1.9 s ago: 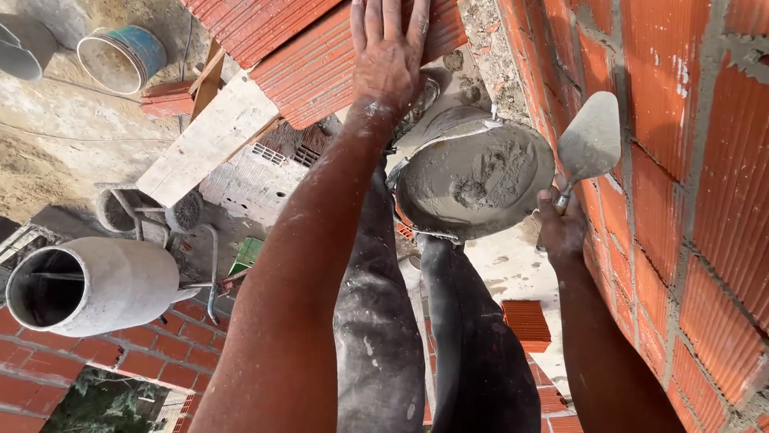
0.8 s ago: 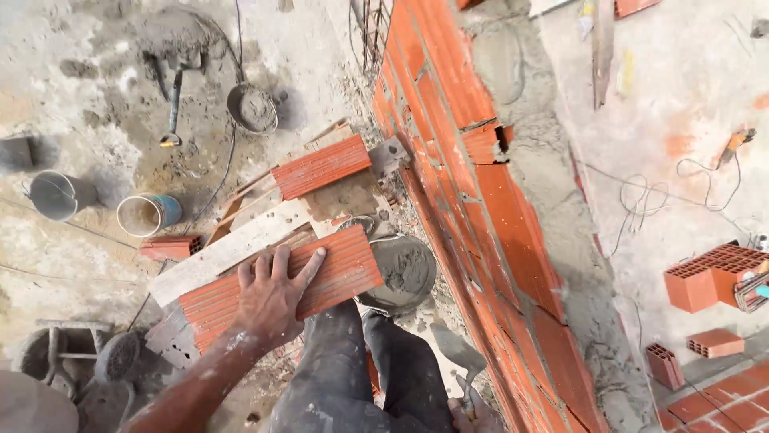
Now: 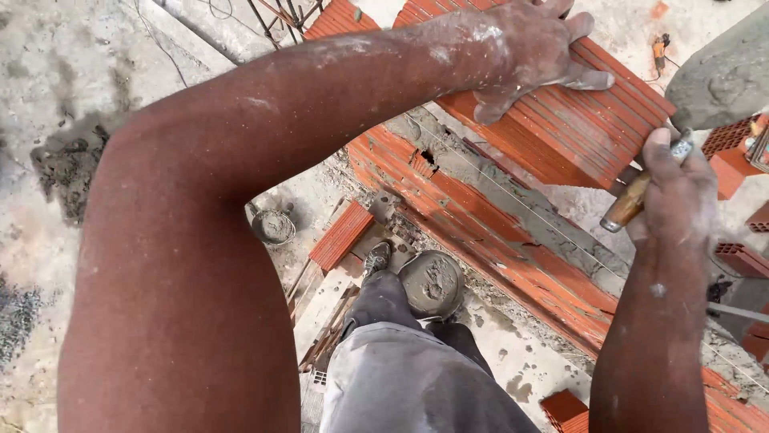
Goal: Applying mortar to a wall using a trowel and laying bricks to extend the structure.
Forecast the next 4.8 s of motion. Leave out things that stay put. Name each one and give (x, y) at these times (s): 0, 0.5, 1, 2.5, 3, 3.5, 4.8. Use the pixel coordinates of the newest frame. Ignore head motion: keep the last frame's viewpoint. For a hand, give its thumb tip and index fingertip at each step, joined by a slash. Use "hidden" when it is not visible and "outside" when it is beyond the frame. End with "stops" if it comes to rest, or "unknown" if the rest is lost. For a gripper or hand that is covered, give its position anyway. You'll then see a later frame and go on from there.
steel trowel with wooden handle: (709, 90) (599, 92) (580, 105) (571, 92) (547, 119) (587, 90) (371, 148)
ribbed orange hollow brick: (541, 96) (464, 84) (454, 91) (449, 94) (444, 91) (438, 87) (433, 82)
left hand: (473, 121)/(609, 85) (437, 123)/(517, 93) (433, 142)/(507, 107) (460, 87)/(456, 48) unknown
right hand: (660, 130)/(649, 139) (548, 126)/(558, 122) (533, 133)/(543, 133) (525, 136)/(535, 131) (518, 113)/(523, 107) (507, 94)/(512, 89) (381, 175)/(387, 179)

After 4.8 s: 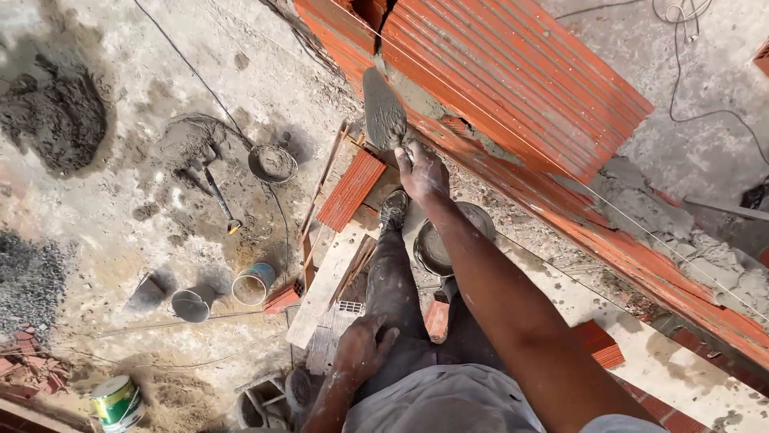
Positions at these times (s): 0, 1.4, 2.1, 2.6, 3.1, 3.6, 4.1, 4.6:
steel trowel with wooden handle: (384, 114) outside outside outside outside (737, 93) (709, 123) outside
left hand: (394, 330)/(390, 318) (349, 292)/(338, 274) (450, 160)/(438, 120) (539, 119)/(531, 59) (582, 159)/(551, 71) (539, 102)/outside (535, 102)/outside (552, 116)/(513, 45)
right hand: (402, 154)/(409, 155) (397, 56)/(398, 93) (746, 94)/(664, 133) outside outside outside/(734, 79) (758, 123)/(702, 105) (708, 30)/(637, 37)

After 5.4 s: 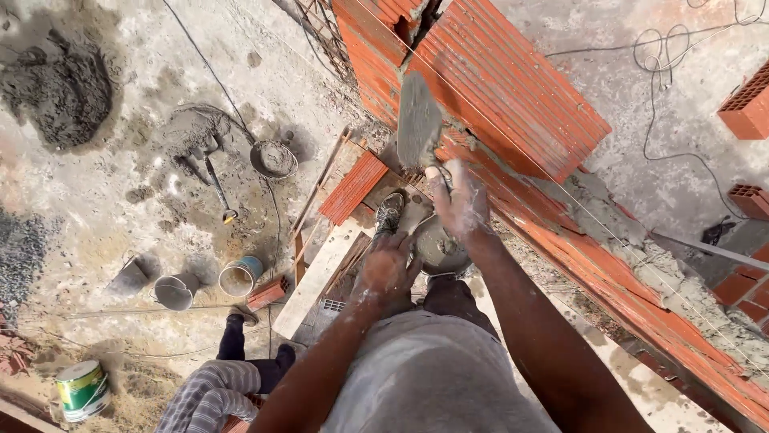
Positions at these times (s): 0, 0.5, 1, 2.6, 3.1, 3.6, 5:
steel trowel with wooden handle: (418, 126) (410, 121) (517, 200) (598, 106) outside outside outside
left hand: (425, 258)/(417, 237) (359, 305)/(349, 297) (398, 306)/(388, 294) (312, 289)/(307, 294) unknown
right hand: (436, 175)/(439, 178) (422, 153)/(428, 151) (527, 235)/(534, 238) (615, 92)/(621, 90) outside/(505, 8) outside outside

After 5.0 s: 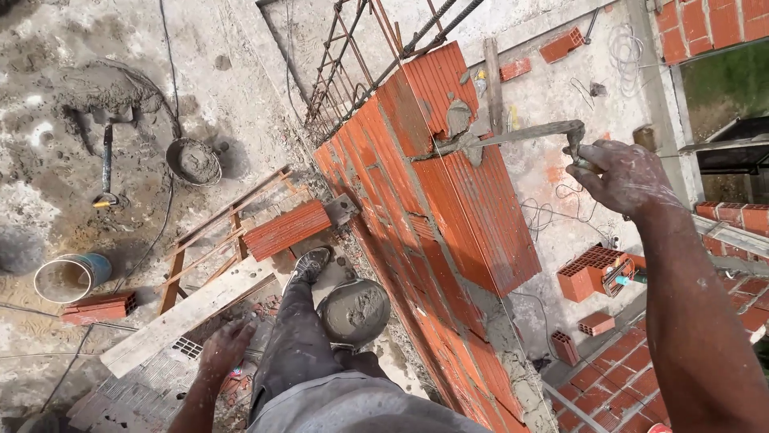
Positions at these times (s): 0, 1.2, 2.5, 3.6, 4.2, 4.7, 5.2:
steel trowel with wooden handle: (529, 133) (489, 143) (370, 308) (527, 126) (517, 116) (514, 117) (503, 121)
left hand: (254, 322)/(246, 320) (258, 335)/(252, 333) (331, 389)/(307, 369) (243, 343)/(239, 351) (262, 324)/(261, 327) (255, 330)/(253, 336) (256, 326)/(249, 330)
right hand: (573, 171)/(575, 162) (538, 180)/(541, 174) (382, 320)/(389, 326) (482, 186)/(494, 190) (546, 145)/(562, 149) (555, 131)/(565, 126) (544, 135)/(555, 138)

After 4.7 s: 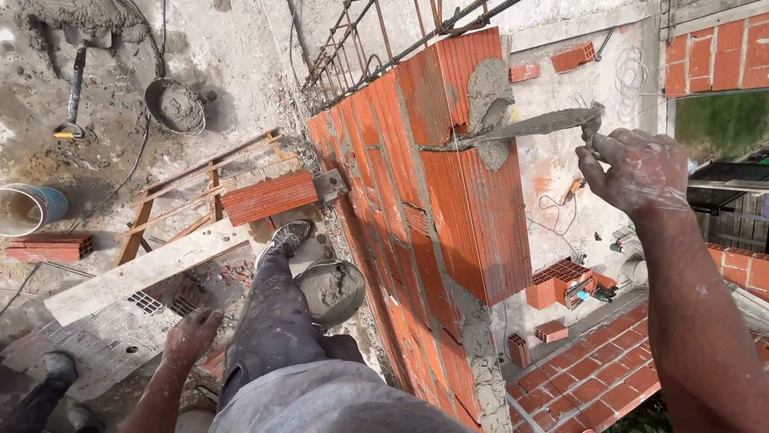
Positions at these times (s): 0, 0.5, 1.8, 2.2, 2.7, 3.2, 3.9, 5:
steel trowel with wooden handle: (541, 125) (529, 128) (529, 89) (524, 128) (546, 43) (554, 126) (512, 211) (491, 132)
left hand: (223, 307)/(219, 312) (224, 303)/(216, 305) (227, 299)/(225, 304) (228, 302)/(216, 304) (228, 304)/(223, 306) (220, 304)/(219, 306) (235, 306)/(227, 303) (208, 305)/(202, 303)
right hand: (583, 149)/(593, 145) (570, 151)/(581, 156) (558, 123)/(579, 136) (560, 149)/(572, 160) (567, 87)/(579, 104) (572, 150)/(587, 180) (532, 243)/(532, 260) (504, 168)/(501, 188)

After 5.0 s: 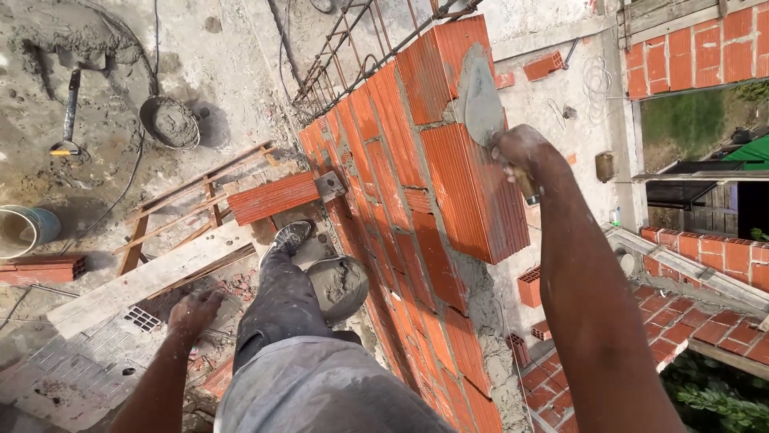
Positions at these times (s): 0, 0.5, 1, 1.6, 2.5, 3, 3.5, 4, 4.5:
steel trowel with wooden handle: (483, 108) (536, 318) (440, 321) (396, 336) (349, 278) (354, 286) (324, 281) (343, 286) (320, 254)
ribbed orange hollow brick: (274, 197) (274, 197) (274, 197) (274, 197) (272, 204) (270, 207) (269, 211) (288, 213) (299, 216)
left hand: (224, 291)/(216, 292) (242, 264)/(235, 265) (542, 209)/(536, 187) (531, 206)/(535, 190) unknown
right hand: (496, 139)/(495, 158) (527, 367)/(519, 349) (430, 361)/(415, 366) (378, 364)/(380, 371) (346, 297)/(351, 280) (358, 311)/(363, 311) (323, 301)/(324, 305) (343, 314)/(343, 320) (316, 282)/(322, 289)

